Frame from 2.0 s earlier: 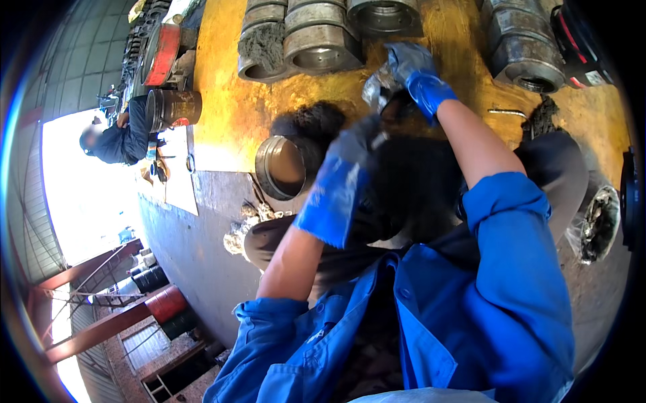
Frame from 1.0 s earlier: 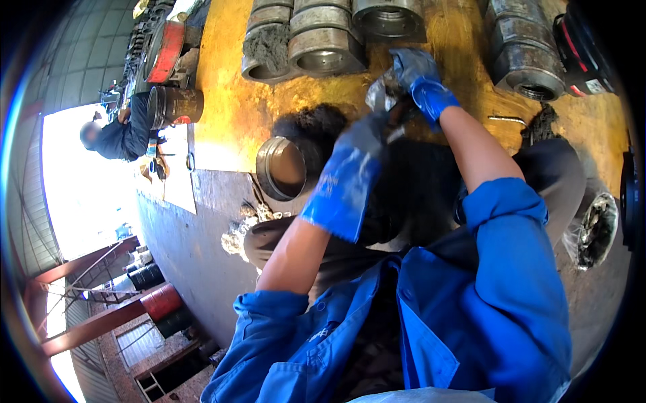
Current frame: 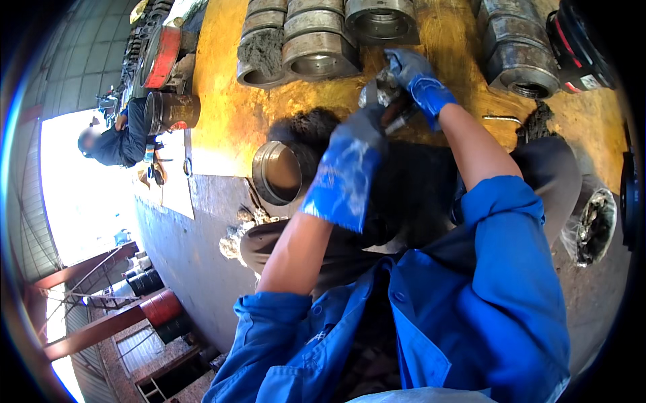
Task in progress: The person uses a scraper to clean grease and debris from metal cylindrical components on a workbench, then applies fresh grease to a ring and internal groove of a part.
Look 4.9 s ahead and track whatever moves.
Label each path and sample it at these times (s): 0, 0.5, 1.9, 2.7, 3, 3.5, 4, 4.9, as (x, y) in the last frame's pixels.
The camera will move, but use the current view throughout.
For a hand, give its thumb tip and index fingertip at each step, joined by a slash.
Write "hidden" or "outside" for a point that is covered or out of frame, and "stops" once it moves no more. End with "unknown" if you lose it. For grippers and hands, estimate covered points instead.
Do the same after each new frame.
metal scraper with T-handle: (371, 102) (389, 116) (388, 115) (388, 122) (389, 121) (352, 143) (380, 138) (400, 120)
left hand: (379, 133)/(381, 112) (391, 147)/(394, 124) (389, 159)/(386, 132) (378, 165)/(390, 138) (387, 158)/(392, 134) (359, 153)/(356, 139) (405, 151)/(394, 137) (438, 149)/(407, 123)
right hand: (395, 59)/(390, 50) (395, 60)/(390, 52) (394, 62)/(390, 50) (397, 57)/(393, 49) (397, 57)/(393, 48) (429, 59)/(425, 49) (412, 154)/(404, 142) (426, 160)/(424, 149)

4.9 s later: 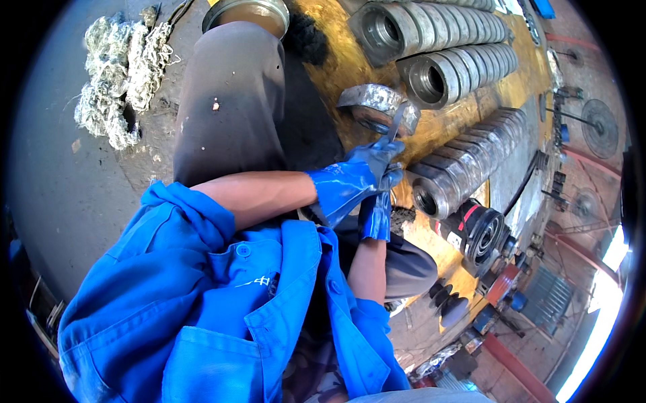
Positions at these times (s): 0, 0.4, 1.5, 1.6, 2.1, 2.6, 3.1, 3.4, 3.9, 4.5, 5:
metal scraper with T-handle: (393, 134) (396, 154) (399, 154) (396, 150) (394, 141) (383, 137) (349, 114) (356, 116) (360, 116) (358, 110) (355, 113)
left hand: (399, 176)/(400, 143) (412, 177)/(411, 134) (396, 137)/(393, 119) (393, 133)/(392, 118) (403, 160)/(393, 127) (377, 169)/(391, 130) (345, 114)/(363, 104) (333, 124)/(351, 111) (336, 127)/(346, 115) (336, 116)/(354, 106) (338, 122)/(355, 112)
right hand: (366, 165)/(367, 157) (373, 166)/(375, 156) (392, 158)/(390, 151) (390, 159)/(387, 155) (369, 159)/(371, 149) (339, 142)/(345, 134) (419, 130)/(427, 127) (409, 116)/(418, 104) (402, 115)/(412, 99) (382, 114)/(407, 92) (384, 114)/(409, 93)

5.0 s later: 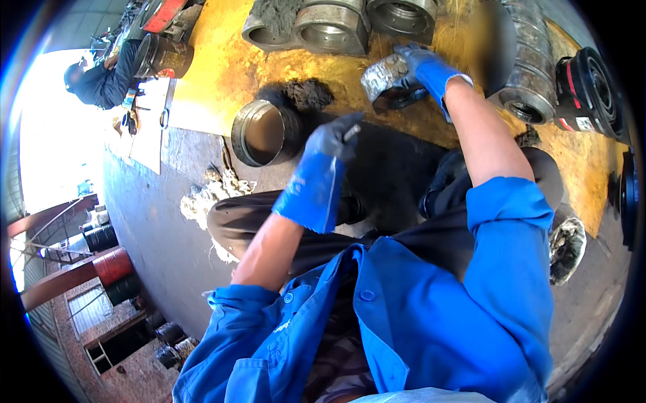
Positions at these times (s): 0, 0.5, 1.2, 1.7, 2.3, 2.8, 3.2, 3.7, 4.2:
metal scraper with T-handle: (355, 123) (356, 111) (366, 111) (372, 108) (370, 106) (364, 115) (355, 115) stops
left hand: (348, 145)/(356, 121) (355, 131)/(359, 111) (352, 140)/(361, 117) (363, 137)/(367, 113) (358, 134)/(365, 111) (353, 139)/(358, 117) (354, 137)/(355, 129) (353, 146)/(353, 135) (355, 138)/(355, 146)

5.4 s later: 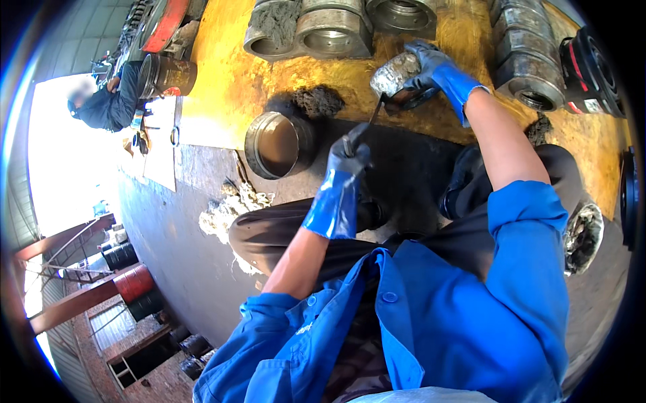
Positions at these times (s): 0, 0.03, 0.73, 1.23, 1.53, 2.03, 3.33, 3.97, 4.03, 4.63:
metal scraper with T-handle: (370, 119) (370, 119) (358, 111) (379, 112) (398, 102) (392, 80) (369, 85) (448, 82) (431, 64) (468, 86)
left hand: (367, 155)/(366, 125) (365, 152)/(364, 123) (357, 137)/(356, 113) (374, 138)/(376, 116) (395, 133)/(405, 113) (391, 119)/(403, 103) (374, 102)/(378, 92) (447, 79)/(444, 62) (457, 94)/(456, 77) (410, 14)/outside
right hand: (410, 86)/(407, 43) (410, 85)/(407, 42) (408, 83)/(405, 41) (406, 87)/(403, 44) (406, 86)/(404, 43) (412, 82)/(408, 40) (417, 75)/(426, 47) (417, 112)/(414, 71) (423, 109)/(420, 73) (482, 95)/(459, 69)

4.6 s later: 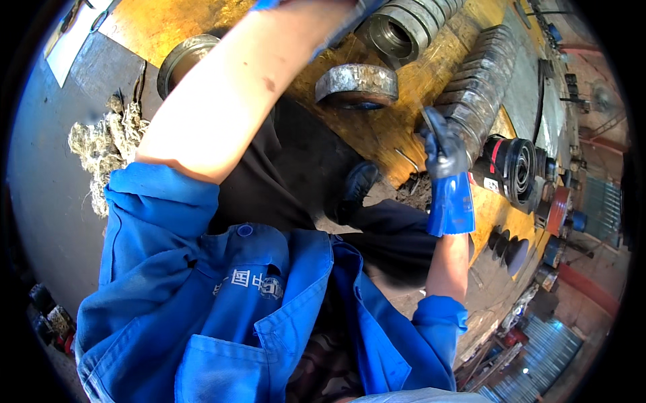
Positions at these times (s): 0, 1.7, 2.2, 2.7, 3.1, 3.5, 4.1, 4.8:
metal scraper with T-handle: (429, 126) (396, 108) (398, 108) (400, 108) (402, 108) (398, 99) (400, 98) (421, 105)
left hand: (447, 62)/(448, 48) (348, 95)/(353, 61) stops
right hand: (434, 138)/(433, 112) (420, 128)/(411, 118) unknown

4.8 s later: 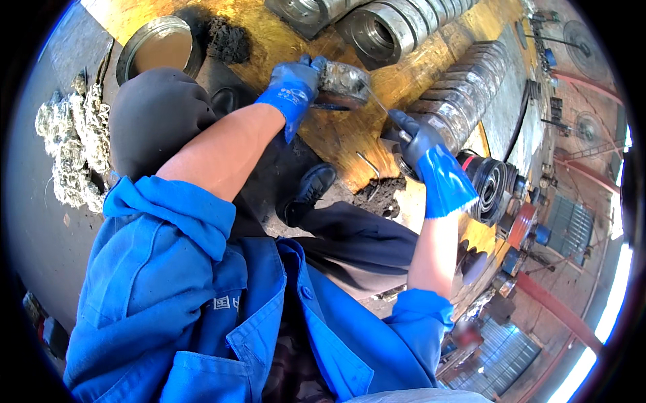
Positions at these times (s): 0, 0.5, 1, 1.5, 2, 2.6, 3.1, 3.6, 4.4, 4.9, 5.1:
left hand: (307, 87)/(318, 57) (306, 88)/(318, 61) (308, 89)/(315, 58) (306, 90)/(314, 61) (315, 99)/(313, 62) stops

